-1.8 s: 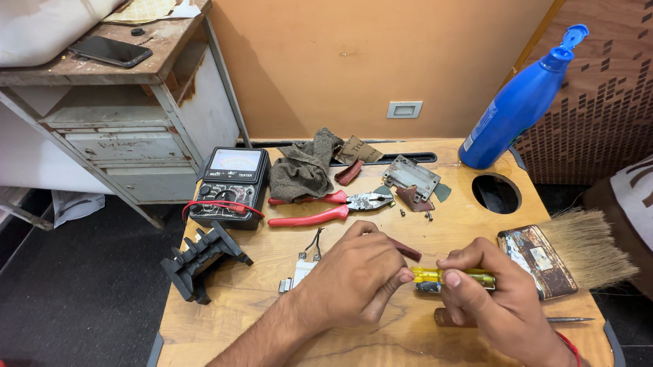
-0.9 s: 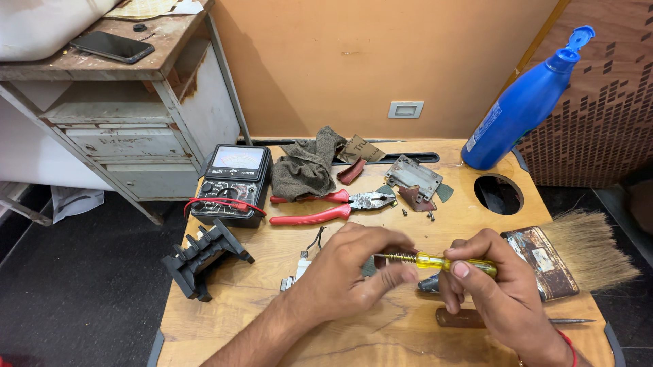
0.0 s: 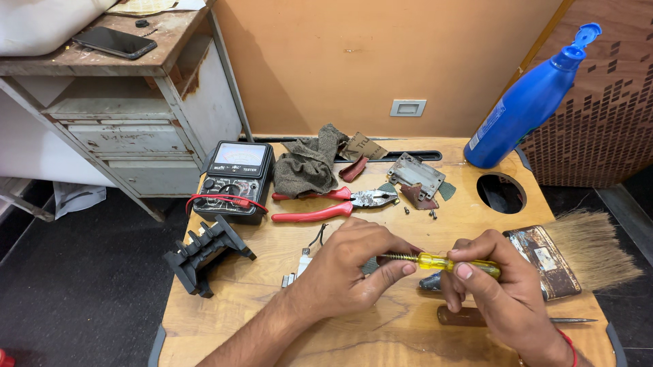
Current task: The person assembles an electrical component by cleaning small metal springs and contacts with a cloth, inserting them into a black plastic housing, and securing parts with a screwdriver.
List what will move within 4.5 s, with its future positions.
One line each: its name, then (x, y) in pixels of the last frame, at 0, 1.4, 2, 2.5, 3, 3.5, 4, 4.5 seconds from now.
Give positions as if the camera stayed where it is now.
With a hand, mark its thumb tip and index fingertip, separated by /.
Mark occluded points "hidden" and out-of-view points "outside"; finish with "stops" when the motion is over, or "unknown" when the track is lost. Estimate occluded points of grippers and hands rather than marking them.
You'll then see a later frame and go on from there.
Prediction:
yellow-handled screwdriver: (441, 263) (440, 263) (441, 262) (451, 260) (446, 255) (452, 254) (455, 257) (456, 259)
small metal coil spring: (402, 257) (404, 256) (405, 255) (400, 252) (395, 249) (390, 245) (392, 249) (393, 250)
left hand: (412, 271)/(408, 256) (411, 275)/(411, 253) (413, 275)/(412, 247) (402, 260)/(402, 250) (406, 266)/(401, 243) (399, 261)/(397, 242) stops
right hand: (464, 270)/(454, 263) (464, 268)/(454, 262) (464, 267)/(455, 260) (473, 264)/(465, 258) (481, 243)/(464, 254) (482, 254)/(471, 247) (485, 271)/(474, 250) (482, 268)/(474, 251)

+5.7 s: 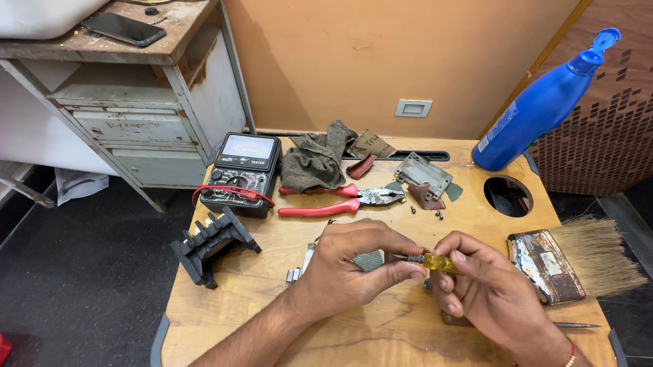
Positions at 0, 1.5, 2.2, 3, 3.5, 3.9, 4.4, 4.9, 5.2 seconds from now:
yellow-handled screwdriver: (437, 263) (437, 282) (431, 273) (470, 230) (442, 229) (412, 227) stops
grey-brown cloth: (314, 160) (314, 160) (314, 160) (314, 160) (314, 160) (314, 160) (300, 151) (314, 159) (345, 158)
small metal coil spring: (413, 258) hidden hidden (341, 179) (344, 179) hidden hidden hidden hidden
left hand: (419, 276)/(417, 253) (418, 282)/(418, 271) (409, 263)/(408, 254) (351, 182)/(347, 176) (347, 185)/(351, 167) (369, 240)/(361, 236) (346, 211)/(343, 181) (331, 169)/(333, 168) (356, 184)/(362, 161)
right hand: (461, 253)/(441, 257) (450, 262)/(427, 282) (455, 257)/(448, 309) (490, 248)/(484, 231) (455, 240)/(458, 220) (426, 219)/(428, 205) (334, 162)/(332, 152) (321, 134)/(329, 132) (357, 95)/(361, 109)

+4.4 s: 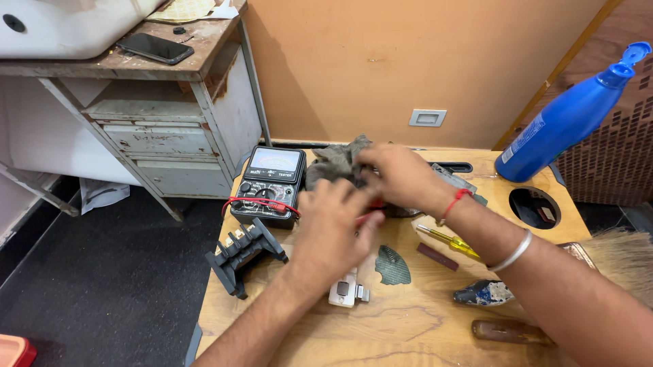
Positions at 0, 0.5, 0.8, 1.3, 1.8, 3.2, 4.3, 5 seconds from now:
grey-brown cloth: (337, 165) (363, 176) (400, 176) (398, 187) (337, 160) (355, 193) stops
small metal coil spring: hidden hidden hidden hidden hidden (411, 253) (433, 265) (430, 254)
left hand: (376, 224)/(372, 194) (365, 183)/(366, 181) (393, 198)/(401, 176) (401, 187)/(392, 177) (349, 144)/(325, 156) (396, 258)/(385, 256) (413, 266)/(402, 253) (389, 271)/(380, 260)
right hand: (361, 175)/(358, 165) (358, 149)/(364, 148) (396, 113)/(398, 126) (396, 103)/(396, 120) (393, 206)/(393, 192) (419, 267)/(412, 241) (445, 277)/(434, 259) (440, 263)/(433, 247)

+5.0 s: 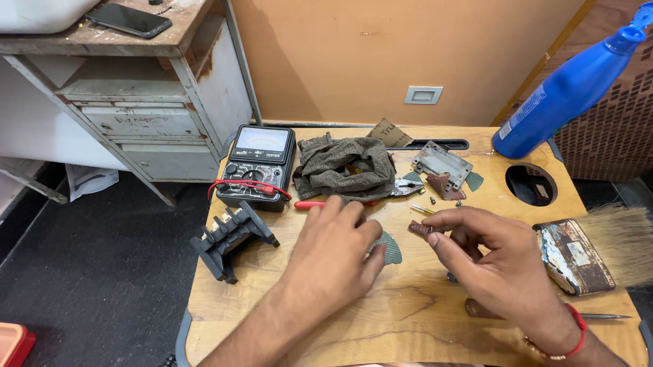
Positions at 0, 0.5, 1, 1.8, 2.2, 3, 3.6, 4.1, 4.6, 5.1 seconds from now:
small metal coil spring: (423, 229) (422, 232) (421, 240) (427, 250) (428, 250) (431, 251) (428, 253) (425, 252) stops
left hand: (381, 249)/(372, 238) (386, 236)/(382, 227) (413, 245)/(410, 239) (425, 260)/(422, 245) (425, 257)/(423, 253) (431, 263)/(429, 250) (428, 268)/(425, 251) (426, 264)/(423, 246) (421, 262)/(422, 243) (420, 261)/(420, 242)
right hand: (434, 238)/(427, 223) (435, 241)/(428, 223) (428, 248)/(422, 228) (444, 252)/(433, 241) (436, 256)/(427, 243) (446, 255)/(438, 243) (463, 251)/(440, 243) (450, 259)/(439, 241) (448, 253)/(442, 240) (440, 256)/(434, 237)

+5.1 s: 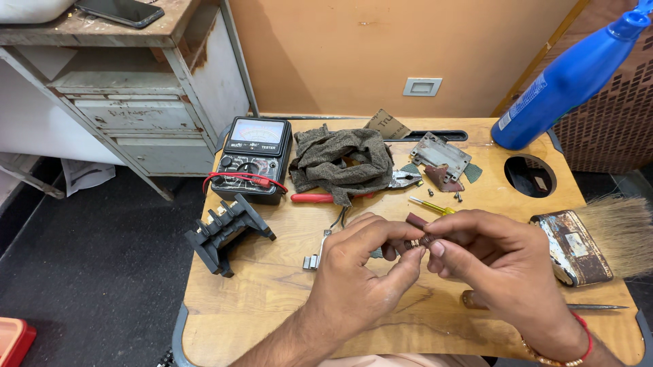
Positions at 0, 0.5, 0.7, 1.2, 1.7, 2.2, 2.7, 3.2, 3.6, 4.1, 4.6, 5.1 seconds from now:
grey-brown cloth: (341, 161) (341, 161) (341, 161) (341, 161) (341, 161) (341, 161) (341, 161) (341, 161) (341, 161) (359, 162) (353, 161) (336, 173)
small metal coil spring: (419, 243) (423, 245) (426, 248) (425, 249) (428, 248) (435, 253) (437, 239) (436, 244) (442, 221) (428, 204) hidden hidden
left hand: (418, 254)/(417, 234) (422, 257)/(419, 240) (424, 260)/(420, 243) (423, 260)/(420, 246) (429, 260)/(425, 245) (428, 264)/(427, 246) (424, 257)/(423, 235) (424, 253)/(417, 243) (372, 194)/(342, 187) (356, 174)/(345, 170) (363, 189)/(367, 169) (365, 208)/(366, 186)
right hand: (438, 248)/(432, 229) (440, 250)/(433, 232) (441, 251)/(436, 239) (438, 255)/(435, 243) (441, 254)/(437, 238) (443, 255)/(443, 244) (449, 247)/(454, 235) (450, 250)/(447, 231) (462, 227)/(457, 210) (436, 215)/(432, 202) (388, 178)/(380, 160) (384, 195)/(394, 180)

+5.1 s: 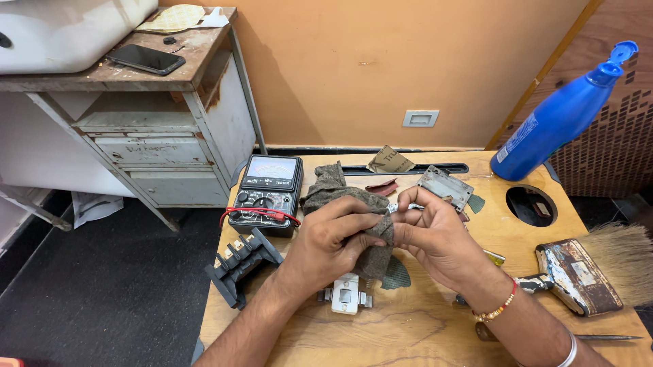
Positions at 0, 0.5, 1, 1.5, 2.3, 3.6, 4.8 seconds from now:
grey-brown cloth: (352, 209) (345, 214) (349, 220) (354, 221) (356, 216) (335, 219) (355, 224)
left hand: (378, 240)/(378, 219) (365, 246)/(362, 237) (366, 237)/(370, 221) (376, 237)/(375, 216) (379, 246)/(388, 218) (331, 202)/(325, 194) (370, 235)/(377, 221)
right hand: (394, 227)/(403, 211) (388, 235)/(398, 224) (388, 232)/(390, 228) (393, 225)/(382, 225) (398, 235)/(385, 226) (395, 243)/(392, 231) (393, 233)/(396, 224)

